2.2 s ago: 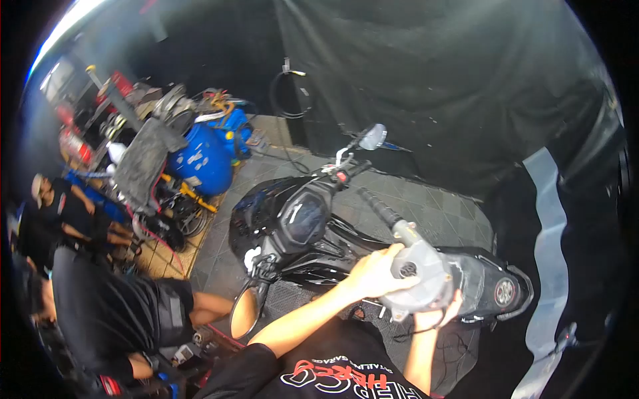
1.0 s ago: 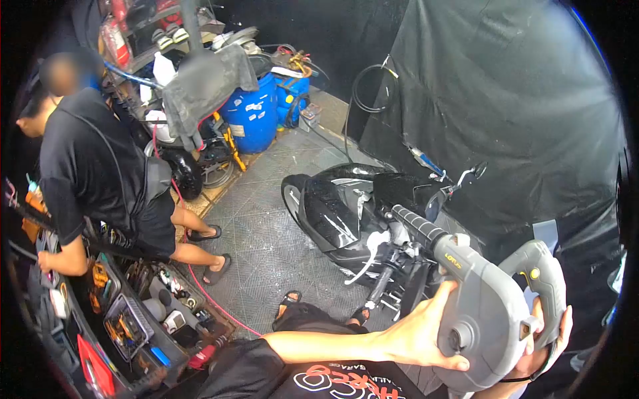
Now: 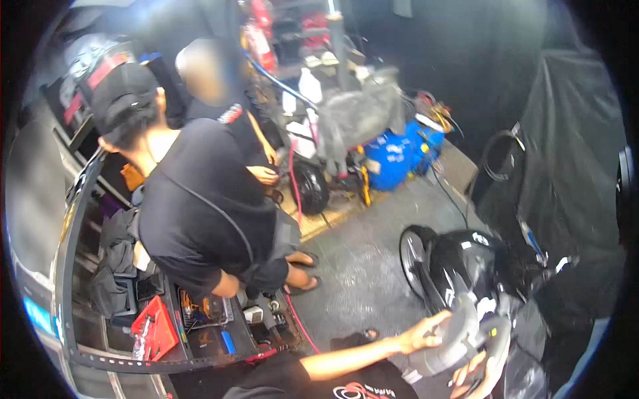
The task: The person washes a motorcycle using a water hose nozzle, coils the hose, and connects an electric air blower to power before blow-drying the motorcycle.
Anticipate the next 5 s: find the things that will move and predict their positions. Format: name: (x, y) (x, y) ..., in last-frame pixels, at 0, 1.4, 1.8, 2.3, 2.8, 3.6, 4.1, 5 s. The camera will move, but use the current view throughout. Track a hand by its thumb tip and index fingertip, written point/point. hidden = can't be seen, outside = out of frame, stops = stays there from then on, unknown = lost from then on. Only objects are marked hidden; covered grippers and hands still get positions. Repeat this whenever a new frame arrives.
gray electric air blower: (464, 336) (437, 259) (447, 300) (467, 259) (452, 248) (428, 290) (428, 345) (453, 331)
left hand: (437, 345)/(450, 314) (420, 236)/(443, 246) (430, 250)/(420, 267) (430, 253)/(456, 250) (442, 241)/(451, 242) (413, 287)/(428, 279) (403, 350)/(426, 326) (445, 271)/(447, 268)
right hand: (494, 361)/(502, 336) (467, 284)/(471, 280) (459, 330)/(473, 325) (477, 287)/(481, 282) (468, 266)/(474, 263) (449, 332)/(449, 323) (445, 378)/(463, 365) (480, 369)/(490, 347)

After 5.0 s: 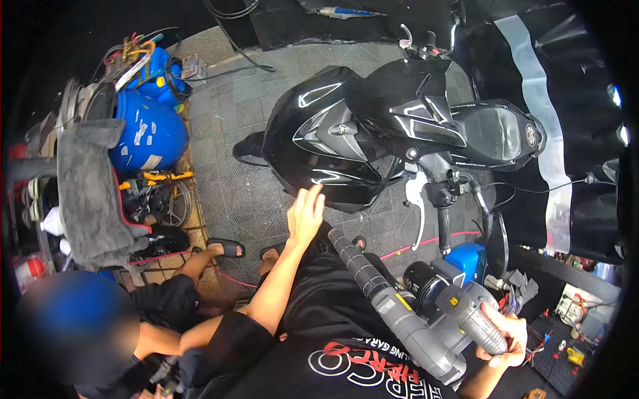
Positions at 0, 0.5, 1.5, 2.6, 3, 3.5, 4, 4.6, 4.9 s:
gray electric air blower: (427, 327) (393, 313) (391, 315) (428, 329) (418, 341) (340, 335) (401, 340) (454, 339) (469, 335)
left hand: (322, 196)/(319, 188) (302, 196)/(293, 173) (316, 201)/(324, 178) (405, 358)/(389, 303) (397, 356)/(392, 307) (323, 343)/(322, 299) (387, 355)/(389, 314) (448, 351)/(451, 316) (465, 348)/(464, 312)
right hand: (490, 362)/(485, 306) (464, 356)/(462, 289) (457, 360)/(462, 288) (477, 338)/(475, 295) (454, 362)/(464, 320) (372, 359)/(390, 316) (429, 354)/(429, 350) (473, 260)/(465, 253) (464, 228)/(458, 225)

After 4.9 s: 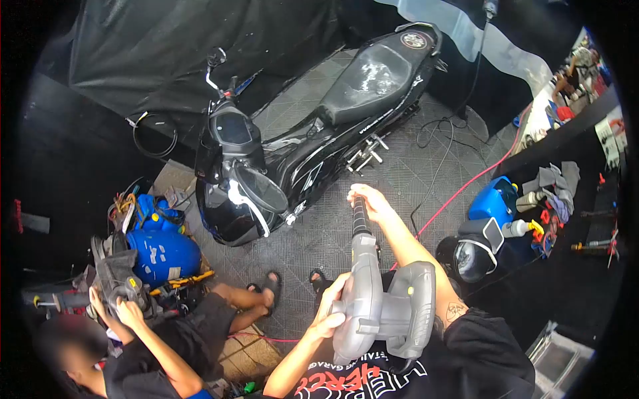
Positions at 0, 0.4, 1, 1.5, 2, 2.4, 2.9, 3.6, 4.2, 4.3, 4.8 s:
gray electric air blower: (373, 301) (383, 282) (373, 249) (370, 214) (366, 190) (374, 179) (406, 161) (404, 182) (365, 220) (362, 226) (316, 275)
left hand: (342, 319)/(358, 273) (357, 303)/(362, 259) (361, 267)/(353, 239) (358, 222)/(343, 204) (309, 292)/(301, 295) (314, 326)/(315, 331) (314, 318)/(318, 323) (315, 316)/(320, 325) (311, 322)/(317, 327) (308, 321)/(312, 326) (283, 318)/(286, 322)
right hand: (357, 185)/(352, 186) (349, 183)/(347, 189) (412, 174)/(397, 180) (395, 201)/(390, 195) (378, 189)/(377, 170) (387, 186)/(394, 164) (421, 157)/(428, 142) (421, 159)/(415, 158) (377, 211)/(373, 193) (372, 224)/(368, 202) (328, 280)/(319, 253)

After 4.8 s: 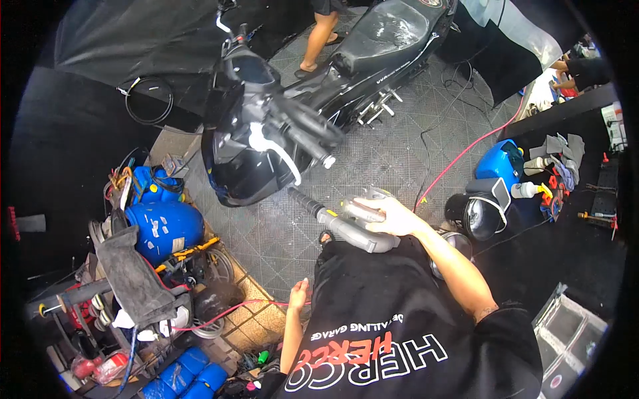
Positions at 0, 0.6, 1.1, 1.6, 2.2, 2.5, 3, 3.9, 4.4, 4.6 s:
gray electric air blower: (354, 225) (330, 251) (343, 232) (360, 213) (395, 171) (407, 175) (399, 155) (356, 88) (376, 58) (383, 50)
left hand: (306, 279)/(308, 283) (265, 292)/(268, 296) (259, 296)/(263, 300) (270, 275)/(273, 279) (322, 235)/(316, 231) (394, 209)/(373, 174) (404, 172)/(367, 146) (338, 108)/(352, 103) (365, 65)/(358, 70) (381, 51)/(360, 57)
right hand: (369, 230)/(356, 200) (339, 254)/(345, 227) (352, 227)/(361, 205) (381, 197)/(378, 183) (416, 155)/(411, 145) (443, 135)/(430, 143) (428, 117)/(417, 131) (365, 57)/(368, 53) (390, 30)/(383, 34) (401, 26)/(394, 34)

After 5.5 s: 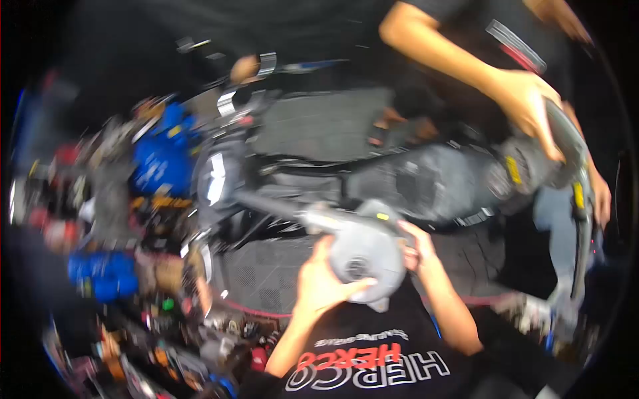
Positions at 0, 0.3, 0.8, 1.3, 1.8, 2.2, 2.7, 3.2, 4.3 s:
gray electric air blower: (362, 253) (359, 255) (359, 248) (308, 251) (198, 263) (202, 267) (264, 283) (269, 263) (268, 259)
left hand: (369, 281)/(328, 237) (363, 287)/(328, 238) (357, 283)/(325, 225) (316, 291)/(268, 228) (216, 330)/(192, 235) (175, 352)/(170, 250) (220, 353)/(212, 265) (218, 323)/(222, 245) (230, 308)/(223, 231)
right hand: (400, 223)/(392, 228) (404, 238)/(390, 218) (412, 234)/(400, 218) (363, 213)/(347, 199) (234, 250)/(191, 186) (255, 209)/(234, 155) (325, 212)/(311, 174) (348, 230)/(336, 189) (373, 261)/(335, 219)

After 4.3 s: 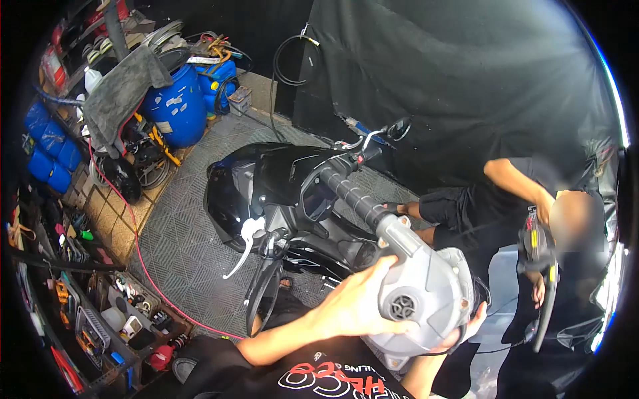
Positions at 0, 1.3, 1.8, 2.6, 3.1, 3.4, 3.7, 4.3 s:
gray electric air blower: (421, 294) (439, 230) (451, 239) (413, 324) (429, 361) (450, 373) (455, 376) (481, 364)
left hand: (409, 327)/(391, 259) (425, 245)/(420, 196) (448, 253)/(437, 210) (394, 335)/(399, 302) (385, 336)/(383, 322) (395, 326)/(389, 322) (413, 330)/(404, 327) (417, 345)/(408, 340)
right hand: (484, 305)/(461, 281) (505, 275)/(492, 227) (515, 259)/(493, 232) (455, 329)/(449, 311) (444, 370)/(449, 362) (462, 383)/(463, 378) (468, 383)/(468, 377) (490, 374)/(489, 370)

